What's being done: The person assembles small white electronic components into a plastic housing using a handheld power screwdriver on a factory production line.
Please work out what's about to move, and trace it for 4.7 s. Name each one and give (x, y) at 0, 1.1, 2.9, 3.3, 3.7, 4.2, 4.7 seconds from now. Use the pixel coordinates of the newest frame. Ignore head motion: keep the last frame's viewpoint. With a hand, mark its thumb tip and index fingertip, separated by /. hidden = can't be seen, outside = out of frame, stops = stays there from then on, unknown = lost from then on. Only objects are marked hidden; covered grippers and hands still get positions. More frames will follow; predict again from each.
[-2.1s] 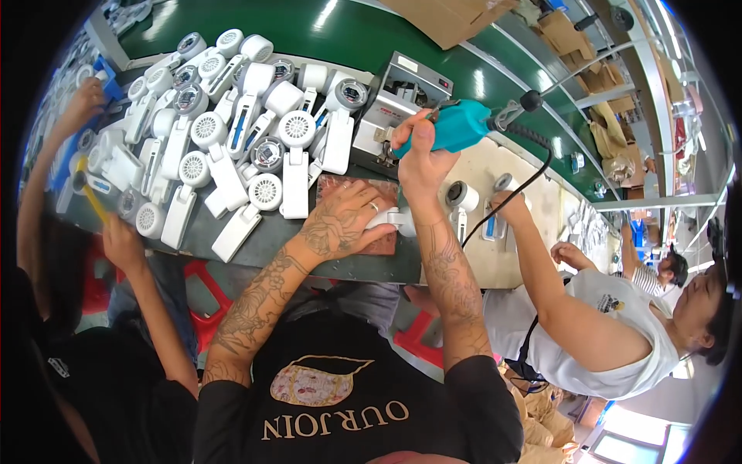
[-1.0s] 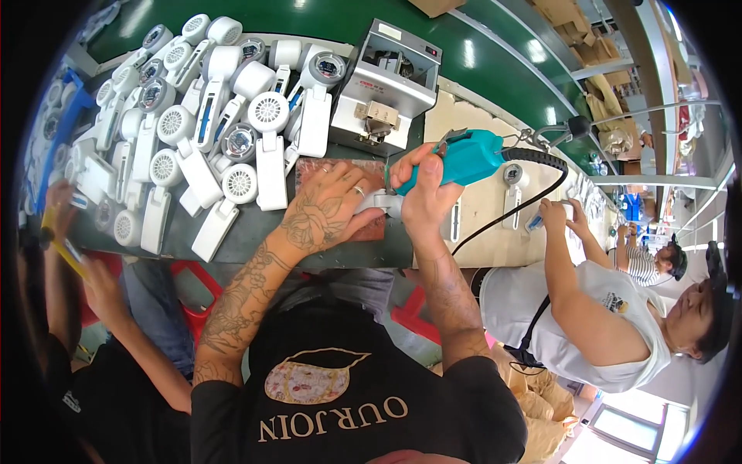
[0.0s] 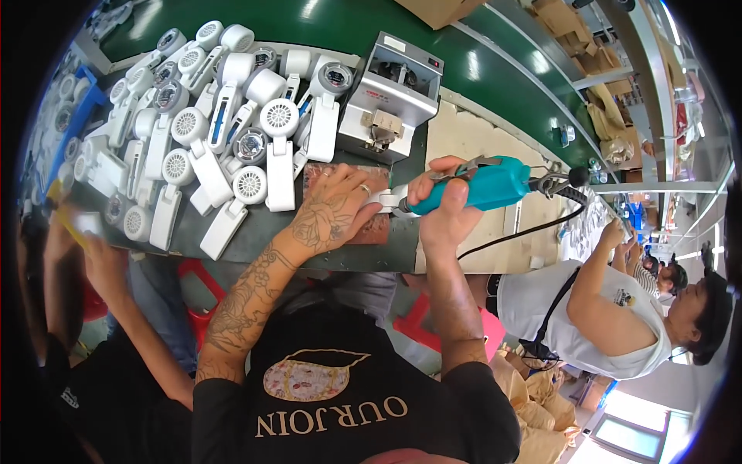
teal power screwdriver: (481, 186) (494, 218) (482, 227) (482, 229) (486, 246) (493, 293) (488, 272)
white handheld fan: (387, 200) (392, 215) hidden hidden hidden hidden hidden
left hand: (376, 207)/(379, 184) (377, 232)/(383, 211) (530, 316)/(526, 316) (548, 316)/(541, 306) (565, 355)/(559, 335) (470, 221)/(443, 193) (449, 214)/(443, 196)
right hand: (458, 180)/(435, 162) (477, 219)/(457, 199) (471, 225)/(470, 196) (471, 228)/(467, 195) (477, 243)/(470, 219) (473, 295)/(468, 265) (484, 278)/(473, 245)

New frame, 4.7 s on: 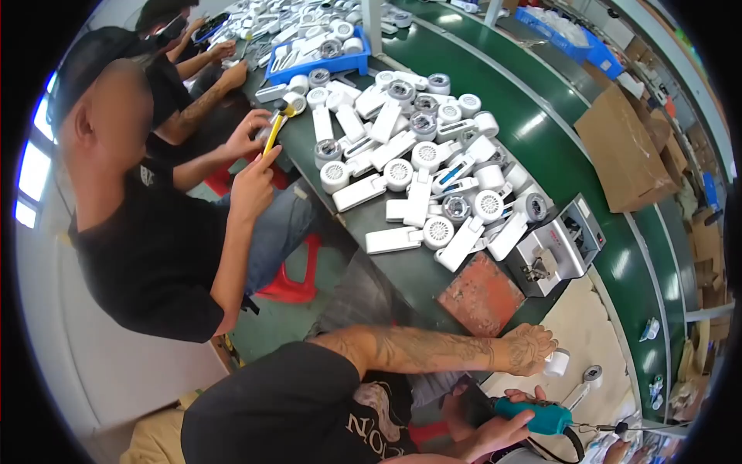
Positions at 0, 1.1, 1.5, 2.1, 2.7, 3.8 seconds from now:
teal power screwdriver: (537, 415) (553, 388) (591, 357) (597, 274) (584, 325) (599, 281)
white handheld fan: (543, 361) (502, 321) (508, 318) stops
left hand: (538, 360)/(543, 345) (502, 323)/(508, 310) (492, 324)/(507, 307) (497, 329)/(512, 309) (497, 326)/(511, 307) (497, 318)/(513, 305)
right hand: (534, 414)/(540, 390) (559, 394)/(547, 361) (600, 362)/(593, 324) (586, 259)/(574, 252) (571, 317)/(562, 296) (587, 266)/(579, 256)

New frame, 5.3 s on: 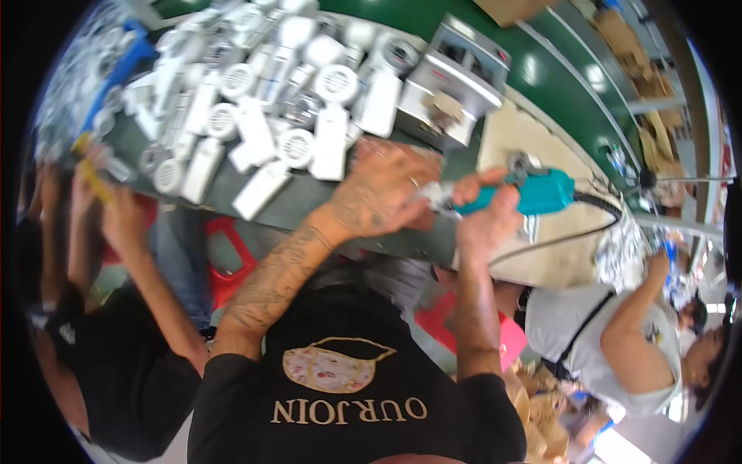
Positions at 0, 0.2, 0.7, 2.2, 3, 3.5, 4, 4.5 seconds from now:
teal power screwdriver: (527, 195) (554, 265) (548, 304) (556, 158) (540, 148) (523, 157) (543, 133) (537, 137)
white handheld fan: (427, 194) (408, 193) hidden (220, 61) stops
white handheld fan: (518, 172) (518, 172) (518, 172) (437, 192) (439, 185) stops
left hand: (418, 204)/(431, 182) (385, 208)/(395, 186) (516, 201)/(508, 176) (429, 194)/(426, 178) (432, 197)/(432, 165) (431, 200)/(426, 170) (428, 196)/(430, 166) (422, 189)/(431, 163)
right hand: (511, 196)/(484, 178) (573, 280)/(536, 233) (543, 318)/(516, 270) (550, 159)/(507, 120) (512, 132)/(492, 121) (500, 147)/(479, 145) (508, 114)/(489, 101) (517, 128)/(489, 113)

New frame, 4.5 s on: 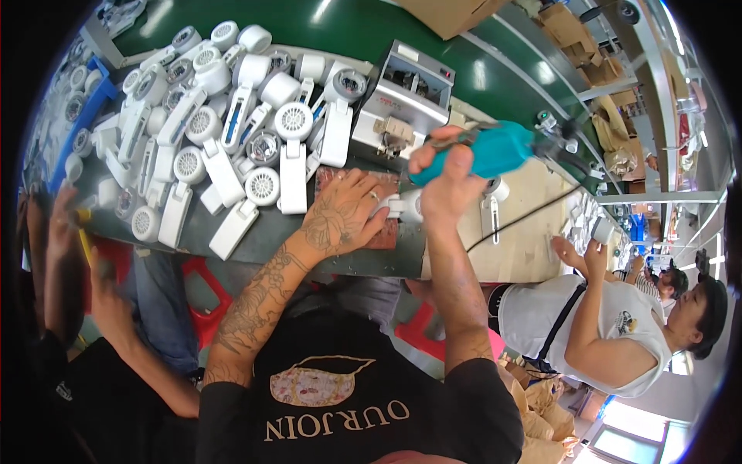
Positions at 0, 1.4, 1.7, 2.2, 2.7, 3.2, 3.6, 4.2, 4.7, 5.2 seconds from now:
teal power screwdriver: (485, 152) (498, 280) (476, 282) (487, 315) (498, 262) (460, 114) (466, 132) (484, 171) (478, 182) (479, 172)
white handheld fan: (394, 205) (152, 119) hidden hidden hidden (157, 113) stops
white handheld fan: (493, 210) (493, 210) (493, 210) (487, 200) (408, 211) (393, 202) stops
left hand: (385, 212)/(391, 186) (162, 139)/(149, 123) (365, 151)/(355, 128) (493, 212)/(475, 194) (397, 217)/(399, 198) (390, 214)/(390, 187) (390, 214)/(388, 184) (390, 213)/(387, 186) (387, 210)/(390, 188) (389, 216)/(391, 187)
right hand: (463, 147)/(438, 135) (504, 296)/(470, 259) (458, 294)/(445, 256) (474, 326)/(458, 290) (502, 276)/(462, 236) (439, 112)/(422, 100) (449, 127)/(425, 123) (468, 171)/(438, 149) (474, 192)/(432, 158) (459, 173)/(437, 151)

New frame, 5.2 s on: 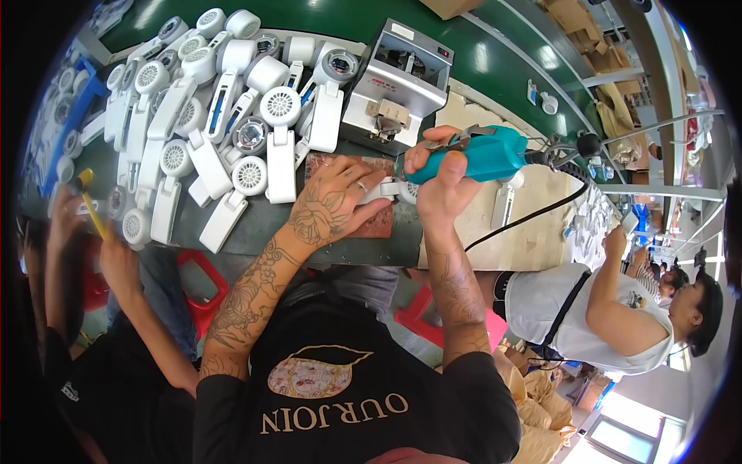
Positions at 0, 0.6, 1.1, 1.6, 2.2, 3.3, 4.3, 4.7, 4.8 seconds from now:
teal power screwdriver: (478, 157) (466, 148) (454, 99) (487, 175) (471, 178) (481, 266) (504, 250) (463, 97) (456, 92)
white handheld fan: (507, 200) (507, 200) (507, 200) (507, 200) (507, 200) (507, 200) (405, 198) (382, 208) (383, 202)
left hand: (383, 202)/(384, 172) (382, 200)/(374, 176) (378, 194)/(383, 173) (378, 193)/(383, 172) (375, 194)/(384, 169) (383, 123)/(377, 95) (393, 203)/(392, 186) (386, 215)/(386, 187) (387, 212)/(387, 184)
right hand: (455, 157)/(432, 134) (448, 142)/(424, 140) (428, 87)/(414, 85) (463, 174)/(438, 150) (443, 177)/(424, 171) (461, 273)/(453, 238) (491, 261)/(456, 224) (436, 85)/(423, 84) (430, 82)/(417, 83)

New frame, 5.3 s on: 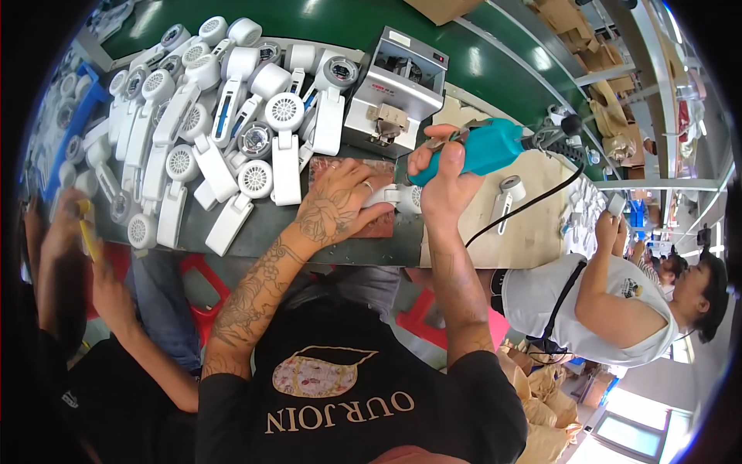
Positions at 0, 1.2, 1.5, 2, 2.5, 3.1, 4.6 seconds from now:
teal power screwdriver: (478, 151) (454, 107) (456, 116) (450, 97) (481, 174) (471, 179) (489, 297)
left hand: (388, 208)/(388, 177) (379, 203)/(386, 178) (378, 202)/(385, 178) (381, 202)/(387, 182) (379, 200)/(386, 178) (382, 200)/(390, 177) (501, 214)/(486, 187)
right hand: (454, 139)/(429, 132) (426, 93)/(414, 91) (434, 105)/(416, 106) (421, 88)/(409, 91) (461, 171)/(434, 154) (443, 181)/(427, 178) (478, 309)/(456, 272)

